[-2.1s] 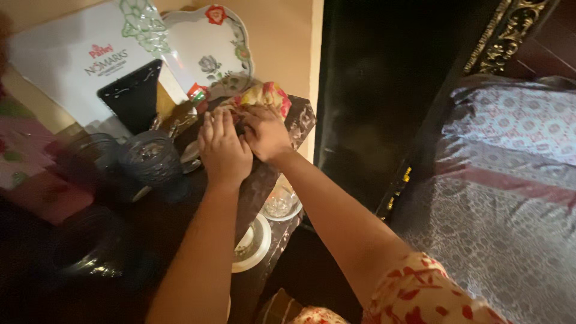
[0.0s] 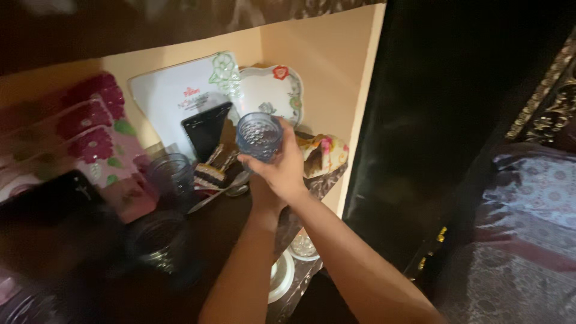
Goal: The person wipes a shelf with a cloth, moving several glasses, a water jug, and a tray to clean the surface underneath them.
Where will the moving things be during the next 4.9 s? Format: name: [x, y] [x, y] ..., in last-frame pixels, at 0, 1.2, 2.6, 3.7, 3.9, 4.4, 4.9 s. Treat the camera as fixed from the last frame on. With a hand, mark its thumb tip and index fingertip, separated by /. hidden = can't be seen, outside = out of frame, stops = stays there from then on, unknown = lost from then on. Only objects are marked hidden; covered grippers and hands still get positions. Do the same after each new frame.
blue textured drinking glass: [259, 138] [299, 162] [277, 150] [379, 222] [399, 283] outside outside
left hand: [290, 165]/[282, 151] [293, 176]/[286, 150] [331, 223]/[327, 203] [346, 269]/[330, 224] outside/[354, 267] outside outside
right hand: [244, 159]/[274, 120] [288, 178]/[312, 146] [282, 164]/[264, 153] [363, 241]/[408, 214] [377, 299]/[435, 280] outside outside

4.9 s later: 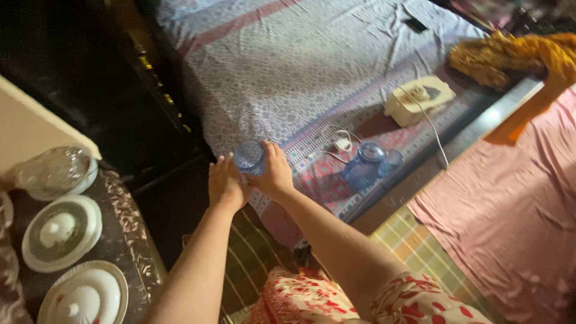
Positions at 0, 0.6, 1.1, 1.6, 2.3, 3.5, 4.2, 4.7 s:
blue textured drinking glass: [250, 157] [298, 170] [340, 164] [397, 140] [388, 144] [403, 157] stops
left hand: [252, 183]/[232, 154] [297, 195]/[280, 169] [333, 190]/[323, 174] [371, 149]/[372, 139] [366, 144]/[360, 123] [347, 138]/[334, 120] [308, 153]/[291, 137] [229, 192]/[205, 179]
right hand: [248, 177]/[264, 142] [291, 189]/[309, 154] [333, 181]/[348, 150] [388, 150]/[407, 132] [392, 149]/[395, 138] [392, 159]/[400, 140] [360, 128]/[360, 107] [266, 155]/[259, 128]

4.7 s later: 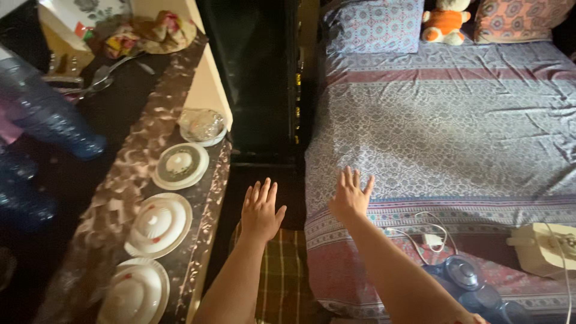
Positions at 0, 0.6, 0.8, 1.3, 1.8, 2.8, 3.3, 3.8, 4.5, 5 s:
blue textured drinking glass: [61, 126] [61, 126] [61, 126] [61, 126] [61, 126] [71, 101] [82, 78] [104, 37] [126, 51] [125, 53]
left hand: [284, 206]/[273, 183] [238, 198]/[226, 172] [237, 197]/[225, 172] [210, 162]/[202, 132] [178, 104]/[150, 69] [174, 106]/[151, 85] [174, 102]/[148, 82] [180, 116]/[141, 78] [183, 117]/[149, 79] [184, 114]/[153, 79]
right hand: [334, 195]/[343, 169] [272, 187]/[278, 156] [262, 183]/[266, 150] [232, 140]/[238, 106] [190, 78]/[188, 48] [83, 121]/[74, 75] [79, 94]/[80, 64] [95, 48]/[103, 27] [142, 76]/[133, 32] [142, 78]/[128, 33]

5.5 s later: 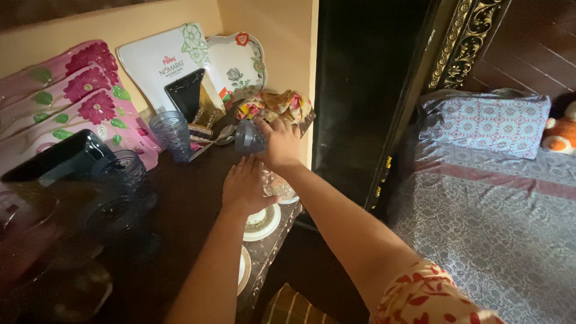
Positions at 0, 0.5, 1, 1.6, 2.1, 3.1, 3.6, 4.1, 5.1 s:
blue textured drinking glass: [252, 137] [249, 137] [248, 136] [247, 133] [263, 126] [321, 241] [375, 316] outside outside
left hand: [277, 201]/[256, 156] [276, 201]/[256, 156] [277, 199]/[256, 155] [277, 200]/[256, 157] [277, 204]/[257, 158] [297, 281]/[284, 239] outside/[361, 314] outside outside
right hand: [256, 157]/[257, 118] [258, 155]/[253, 119] [262, 147]/[249, 116] [255, 153]/[254, 116] [254, 149]/[279, 114] [304, 265]/[345, 234] outside/[410, 317] outside outside

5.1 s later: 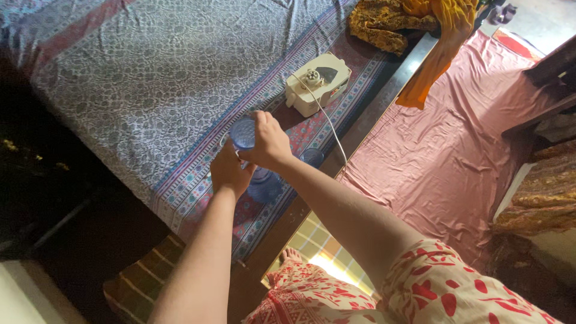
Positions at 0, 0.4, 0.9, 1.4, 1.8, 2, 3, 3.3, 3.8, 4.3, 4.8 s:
blue textured drinking glass: [245, 134] [274, 118] [288, 126] [290, 131] stops
blue lidded water jug: [264, 184] [264, 184] [264, 184] [264, 184] hidden hidden [263, 162] [253, 153] [258, 151] [258, 148] [259, 146]
left hand: [257, 160]/[236, 144] [275, 152]/[262, 147] [272, 151]/[264, 146] [273, 147]/[257, 137] [274, 148]/[258, 139] [274, 149]/[258, 140] [266, 161]/[243, 144] [257, 155]/[229, 144] [268, 161]/[242, 145] [265, 156]/[236, 140] [262, 151]/[228, 137]
right hand: [240, 157]/[252, 115] [265, 140]/[279, 103] [280, 145]/[292, 117] [280, 149]/[293, 128] [278, 149]/[293, 128] [279, 149]/[292, 129] [277, 146]/[291, 127] [279, 145]/[291, 132] [277, 147]/[289, 130] stops

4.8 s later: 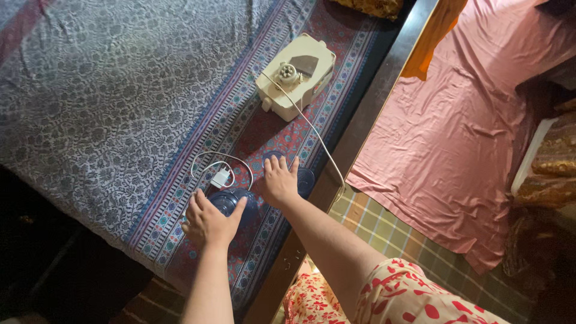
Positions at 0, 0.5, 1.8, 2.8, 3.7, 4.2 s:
blue lidded water jug: [234, 210] [248, 240] [248, 240] [248, 240] [248, 240] hidden
left hand: [243, 201]/[197, 190] [199, 211]/[165, 203] outside unknown
right hand: [260, 183]/[269, 159] [232, 175]/[237, 149] outside outside outside outside

